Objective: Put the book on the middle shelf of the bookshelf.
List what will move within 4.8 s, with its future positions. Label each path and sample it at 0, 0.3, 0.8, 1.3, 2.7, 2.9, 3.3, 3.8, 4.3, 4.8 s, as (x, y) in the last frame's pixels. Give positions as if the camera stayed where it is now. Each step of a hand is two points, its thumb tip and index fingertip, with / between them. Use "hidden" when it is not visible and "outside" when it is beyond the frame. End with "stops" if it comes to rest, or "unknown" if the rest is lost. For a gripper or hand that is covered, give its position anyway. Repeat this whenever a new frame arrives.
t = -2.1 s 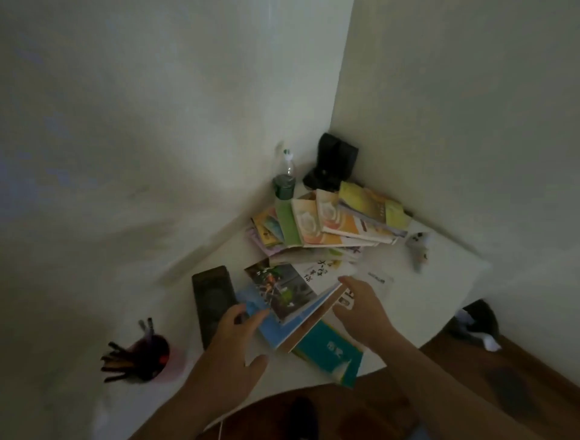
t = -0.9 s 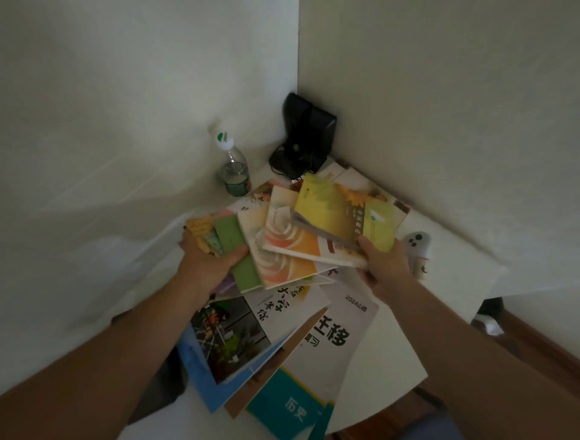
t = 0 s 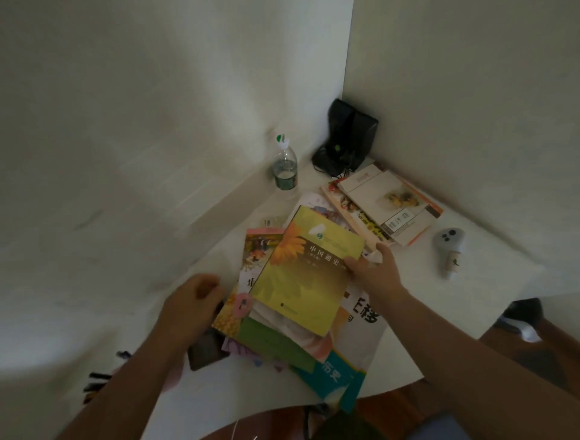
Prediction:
yellow-green sunflower book: (308, 269) (326, 276) (318, 272) (319, 281) hidden hidden hidden hidden hidden hidden
left hand: (223, 286)/(224, 282) (303, 280)/(281, 252) (300, 293)/(266, 260) (294, 302)/(269, 268) unknown
right hand: (344, 256)/(375, 241) (339, 299)/(350, 297) (327, 285)/(339, 278) (334, 292)/(346, 292) unknown

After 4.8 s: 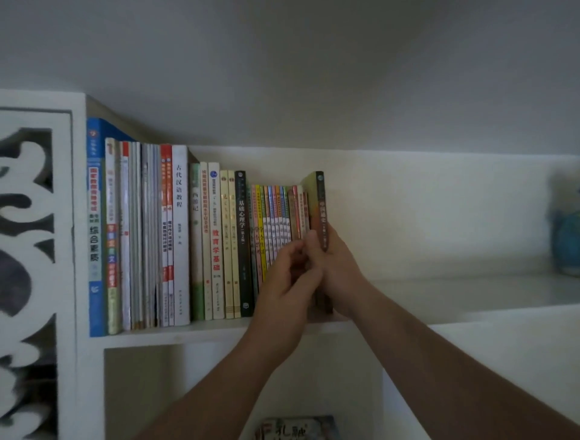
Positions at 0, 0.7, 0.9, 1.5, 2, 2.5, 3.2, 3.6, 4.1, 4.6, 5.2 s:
yellow-green sunflower book: (318, 222) (170, 252) (149, 268) (258, 224) (273, 218) (252, 222) hidden hidden hidden hidden hidden
bunch of thin colorful booklets: (275, 231) (274, 242) (276, 242) (334, 244) (316, 244) (282, 243) (283, 298) stops
thin white magazine with red deer: (311, 226) (306, 207) (307, 212) (372, 211) (349, 211) (309, 210) (306, 295) hidden hidden hidden hidden
left hand: (322, 267)/(320, 238) (198, 326)/(159, 266) (170, 344)/(144, 283) (252, 288)/(221, 206) (293, 277)/(285, 222) (262, 282)/(241, 230) outside outside outside outside outside
right hand: (305, 224)/(300, 214) (243, 268)/(293, 188) (248, 267)/(295, 189) (311, 260)/(358, 190) (290, 263)/(334, 188) (262, 256)/(310, 196) outside outside outside outside outside

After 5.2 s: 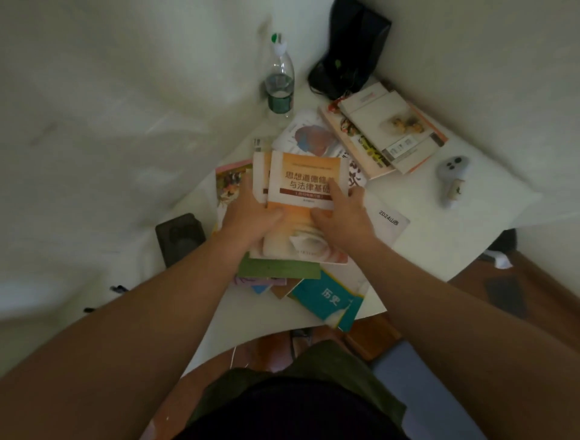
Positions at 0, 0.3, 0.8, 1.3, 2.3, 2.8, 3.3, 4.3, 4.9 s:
orange and white textbook: (305, 207) (314, 217) (358, 223) (280, 226) outside hidden hidden hidden hidden
orange and white textbook: (261, 186) (269, 213) (276, 225) (243, 217) hidden hidden hidden hidden hidden
left hand: (287, 204)/(262, 178) (283, 208)/(280, 197) (248, 218)/(246, 203) (273, 214)/(243, 203) outside unknown
right hand: (314, 207)/(331, 180) (315, 210)/(335, 187) (384, 215)/(382, 211) (303, 208)/(318, 197) outside unknown

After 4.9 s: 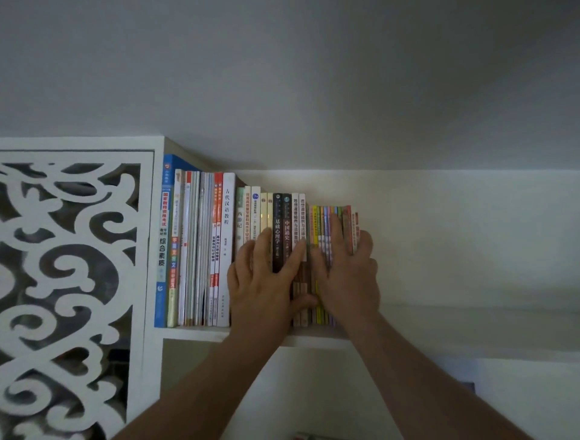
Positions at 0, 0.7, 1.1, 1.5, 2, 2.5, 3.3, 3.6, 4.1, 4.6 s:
bunch of thin colorful booklets: (330, 259) (325, 253) (324, 279) stops
thin white magazine with red deer: (356, 231) (357, 236) (347, 268) stops
left hand: (321, 289)/(296, 241) (299, 299)/(293, 264) outside outside outside outside outside outside outside outside
right hand: (317, 246)/(341, 214) (321, 294)/(331, 242) outside outside outside outside outside outside outside outside

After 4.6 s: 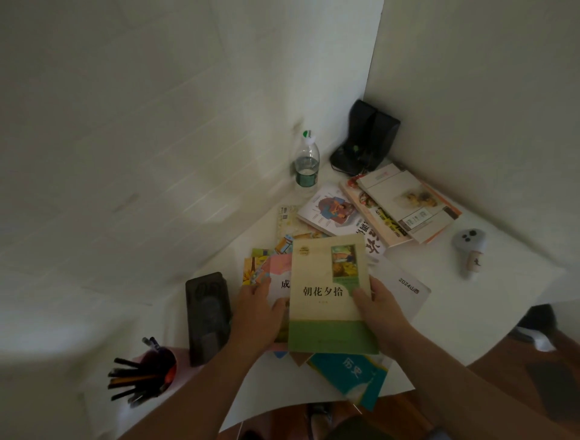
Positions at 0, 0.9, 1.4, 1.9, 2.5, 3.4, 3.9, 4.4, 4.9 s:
cream and green book: (331, 294) (288, 278) outside hidden hidden hidden hidden hidden hidden
pink storybook: (279, 295) (317, 351) hidden hidden hidden hidden hidden hidden hidden
left hand: (281, 296)/(270, 273) (269, 288)/(267, 275) unknown
right hand: (353, 288)/(349, 283) (298, 284)/(307, 260) unknown

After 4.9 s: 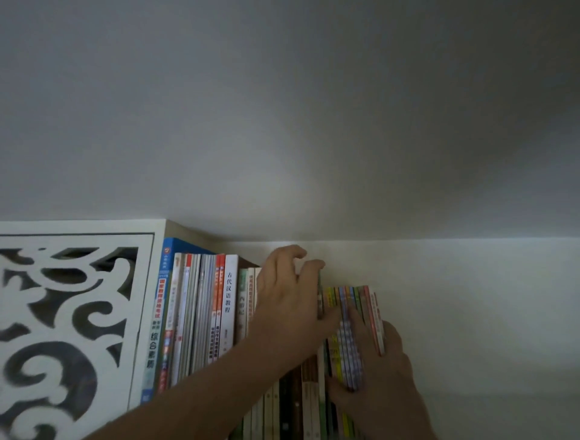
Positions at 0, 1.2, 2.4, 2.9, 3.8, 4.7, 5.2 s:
cream and green book: (322, 354) (164, 303) (293, 342) (267, 329) (267, 329) (267, 329) hidden
bunch of thin colorful booklets: (347, 349) (347, 415) (380, 352) (367, 359) (358, 326) (351, 337) hidden
thin white magazine with red deer: (378, 322) (373, 338) (373, 338) (373, 338) (403, 370) (378, 340) hidden
left hand: (338, 305)/(326, 260) (109, 313)/(107, 293) (306, 359)/(288, 300) (301, 397)/(275, 314) (386, 398)/(383, 364) (353, 398)/(355, 359) outside
right hand: (327, 387)/(359, 306) (251, 357)/(284, 274) (295, 348)/(320, 279) (463, 344)/(456, 319) (381, 320)/(365, 305) (372, 365)/(386, 374) outside

